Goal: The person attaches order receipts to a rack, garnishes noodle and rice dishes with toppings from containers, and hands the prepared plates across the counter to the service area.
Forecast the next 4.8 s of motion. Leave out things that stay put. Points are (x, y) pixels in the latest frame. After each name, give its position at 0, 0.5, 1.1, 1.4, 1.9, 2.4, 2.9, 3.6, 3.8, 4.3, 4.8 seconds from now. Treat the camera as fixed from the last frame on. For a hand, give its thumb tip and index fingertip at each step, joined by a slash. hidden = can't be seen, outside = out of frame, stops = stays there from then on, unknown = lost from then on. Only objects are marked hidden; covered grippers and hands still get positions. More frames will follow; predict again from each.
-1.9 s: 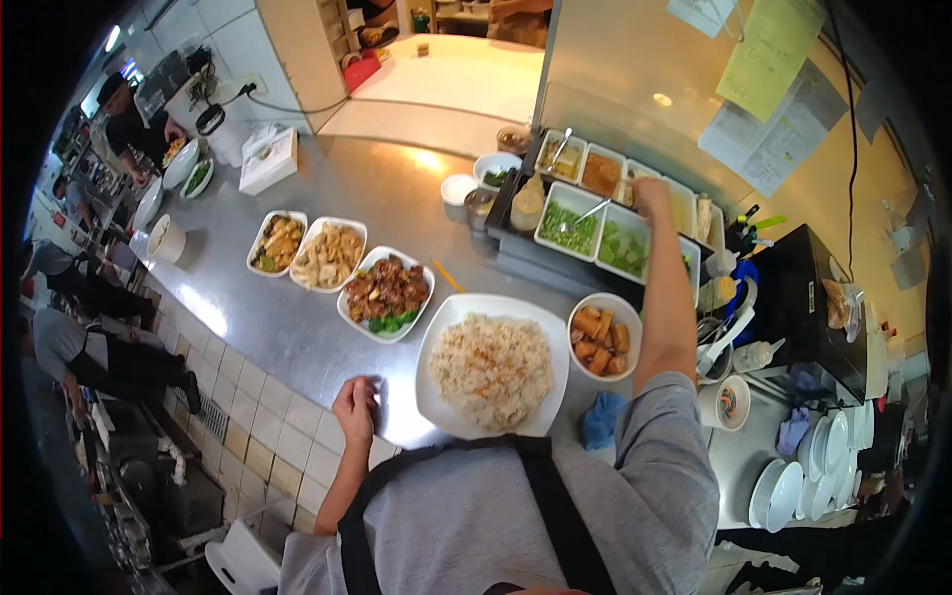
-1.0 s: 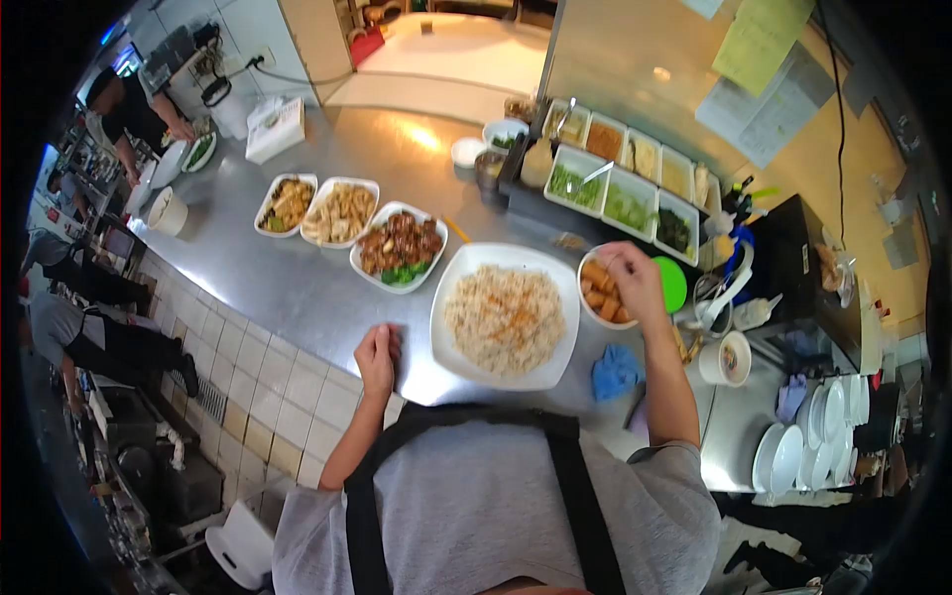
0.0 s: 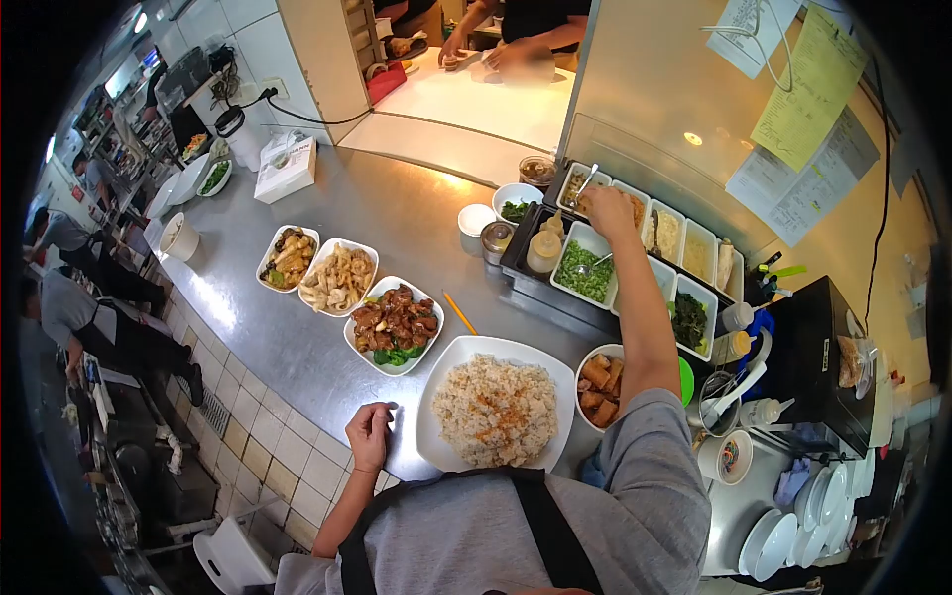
rectangular white condiment container with spoon: (580, 187) (583, 187) (640, 191) (688, 472) (684, 554) (706, 532) stops
left hand: (381, 408)/(389, 409) (383, 410)/(389, 412) (382, 412)/(387, 413) (391, 420)/(396, 418) (409, 419)/(412, 423) (418, 446)/(426, 452) (379, 523)/(393, 514) (323, 526)/(333, 514) (316, 524)/(325, 512) (321, 513)/(328, 507) (331, 437)/(339, 448)
right hand: (594, 207)/(578, 197) (576, 216)/(582, 217) (640, 245)/(642, 243) (676, 535)/(683, 528) (660, 565)/(666, 564) (625, 524)/(640, 513) (534, 546)/(542, 539) (450, 539)/(451, 536) (446, 538)/(447, 536) (463, 542)/(461, 542) (535, 481)/(521, 472)

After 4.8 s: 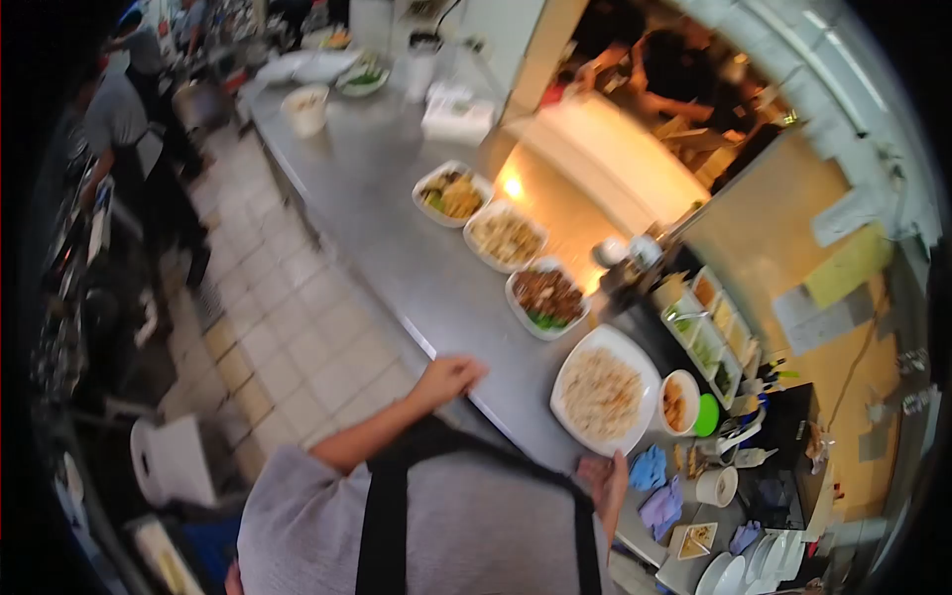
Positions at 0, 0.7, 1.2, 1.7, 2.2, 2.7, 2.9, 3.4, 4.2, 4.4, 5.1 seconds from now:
blue cleaning cloth: (649, 469) (649, 469) (649, 469) (649, 469) (625, 468) (605, 456) (546, 445) (552, 288) (492, 357) (480, 345) (473, 338)
square white dish of pale fried pieces: (504, 237) (504, 237) (504, 237) (520, 220) (530, 223) (529, 225) (533, 221) (510, 318) (468, 302) (443, 286) (450, 292)
large white plate of fried rice: (604, 391) (607, 374) (612, 367) stops
left hand: (481, 369)/(475, 382) (515, 275)/(520, 285) (510, 266)/(503, 257) (506, 240)/(500, 233) (509, 234)/(510, 226) (500, 227)/(506, 222) (500, 222)/(508, 217) (465, 292)/(485, 295) (422, 284)/(446, 272) (401, 294)/(416, 271) (460, 266)/(463, 270)
right hand: (621, 452)/(603, 448) (599, 427)/(585, 417) (633, 438)/(624, 435) (651, 483)/(662, 485) (630, 468)/(651, 462) (586, 455)/(606, 447) (539, 454)/(548, 442) (560, 301)/(542, 283) (504, 322)/(485, 310) (488, 328)/(478, 319) (486, 324)/(484, 321)

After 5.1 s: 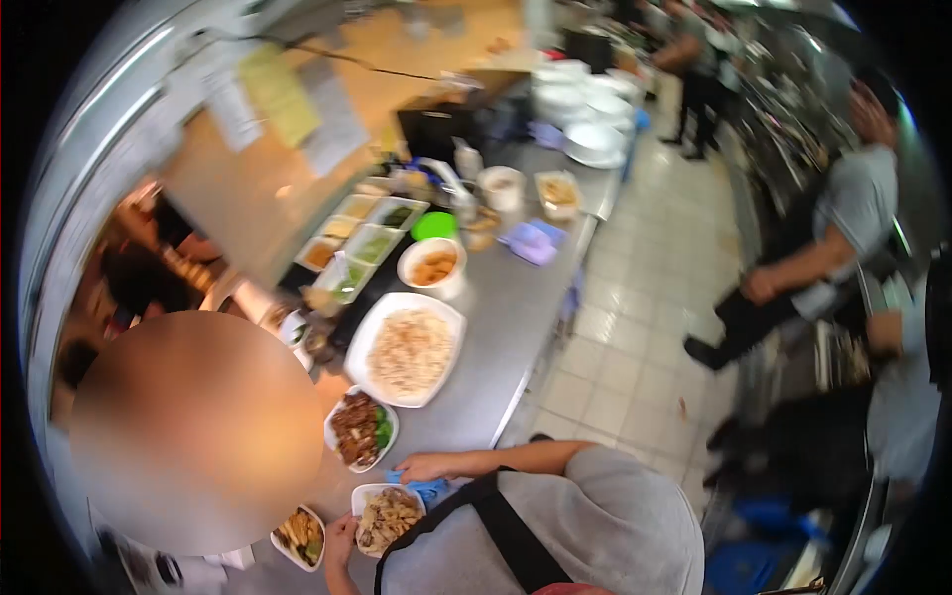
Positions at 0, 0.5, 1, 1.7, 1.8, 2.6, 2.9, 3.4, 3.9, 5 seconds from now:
blue cleaning cloth: (421, 486) (388, 511) (376, 498) (401, 505) (390, 503) (392, 503) (393, 527) (445, 411) (500, 296) (492, 287)
square white dish of pale fried pieces: (387, 519) (386, 543) (380, 527) (372, 541) (371, 536) (359, 513) (351, 502) (356, 516) stops
left hand: (359, 518)/(362, 513) (363, 551)/(359, 535) (364, 556)/(368, 548) (371, 572)/(370, 564) (377, 570)/(372, 560) (370, 550)/(358, 536) (361, 540)/(349, 527) (362, 548)/(353, 536) (359, 558)/(349, 552) (321, 530)/(317, 520)
right hand: (402, 482)/(401, 483) (373, 507)/(375, 510) (366, 498)/(371, 495) (394, 501)/(393, 498) (380, 496)/(378, 495) (377, 471)/(370, 485) (366, 487)/(363, 509) (452, 359)/(442, 367) (510, 301)/(506, 281) (519, 301)/(513, 282)

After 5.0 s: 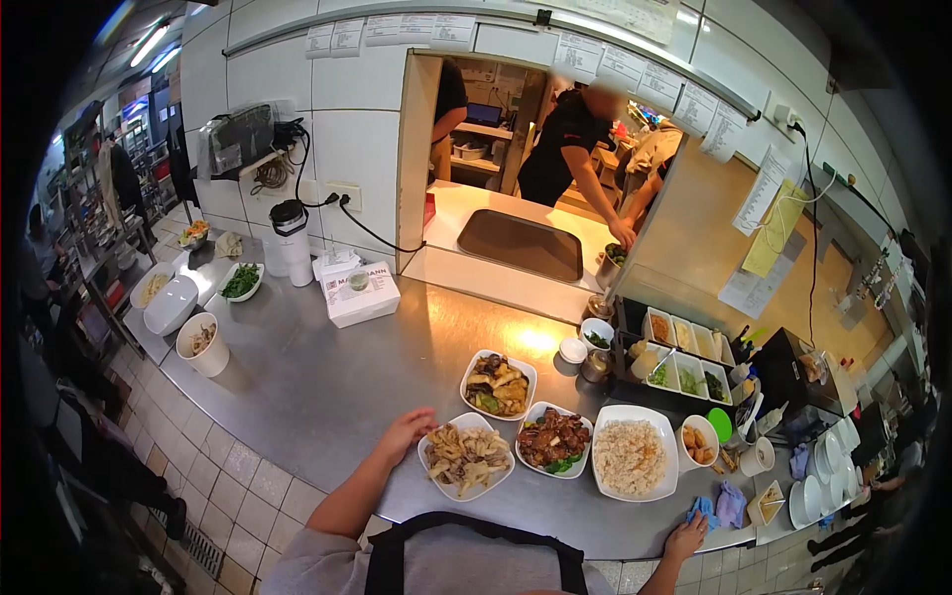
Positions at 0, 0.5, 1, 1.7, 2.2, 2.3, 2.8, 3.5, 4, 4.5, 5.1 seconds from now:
square white dish of pale fried pieces: (466, 457) (466, 458) (428, 439) (392, 405) stops
white dish of glazed meat and broccoli: (553, 440) (553, 440) (553, 440) (553, 440) (553, 440) (553, 440) (553, 440) (553, 440) (543, 456) (447, 339) (452, 281)
large white plate of fried rice: (634, 452) (634, 452) (634, 452) (634, 452) (634, 452) (634, 452) (634, 452) (630, 458) (627, 471) (580, 345) (520, 296)
left hand: (427, 420)/(433, 411) (420, 460)/(427, 439) (382, 440)/(387, 417) (345, 420)/(341, 404) (335, 418)/(347, 430) (337, 418)/(348, 432) (352, 430)/(342, 416) (508, 448)/(511, 439) (511, 469)/(518, 457) (409, 355)/(417, 343) (430, 287)/(429, 279)
right hand: (688, 524)/(701, 512) (695, 511)/(707, 504) (695, 512)/(708, 503) (695, 512)/(708, 504) (694, 511)/(707, 504) (695, 511)/(707, 503) (691, 510)/(701, 503) (649, 503)/(634, 496) (649, 516)/(634, 503) (620, 389)/(606, 377) (539, 317)/(532, 317)

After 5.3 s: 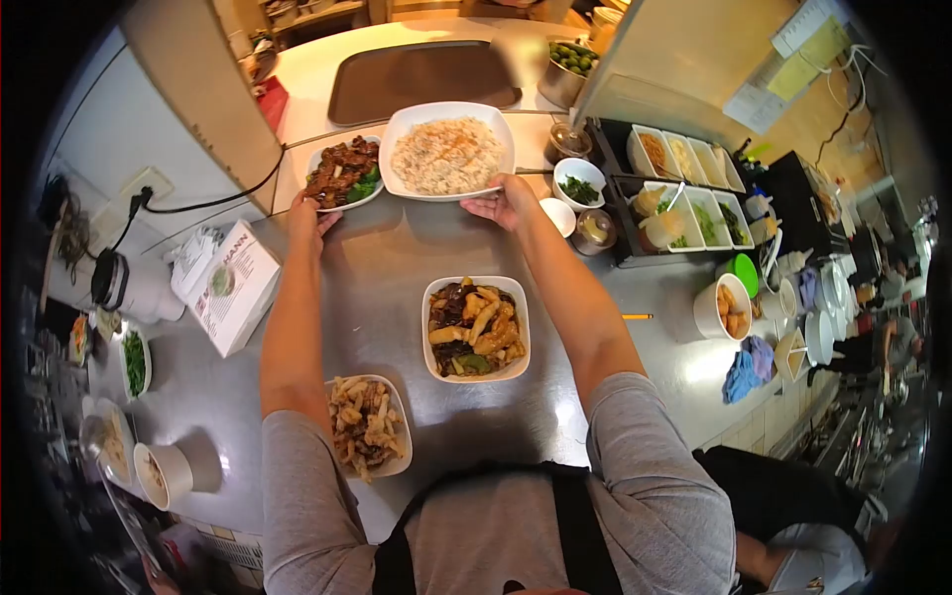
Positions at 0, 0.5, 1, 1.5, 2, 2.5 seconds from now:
white dish of glazed meat and broccoli: (344, 173) (347, 151) stops
large white plate of fried rice: (446, 152) (448, 132) stops
left hand: (316, 200)/(316, 188) (316, 274)/(318, 251) (314, 500)/(300, 491) (345, 512)/(322, 505) stops
right hand: (488, 179)/(476, 177) (596, 317)/(592, 292) (682, 308)/(684, 295) unknown

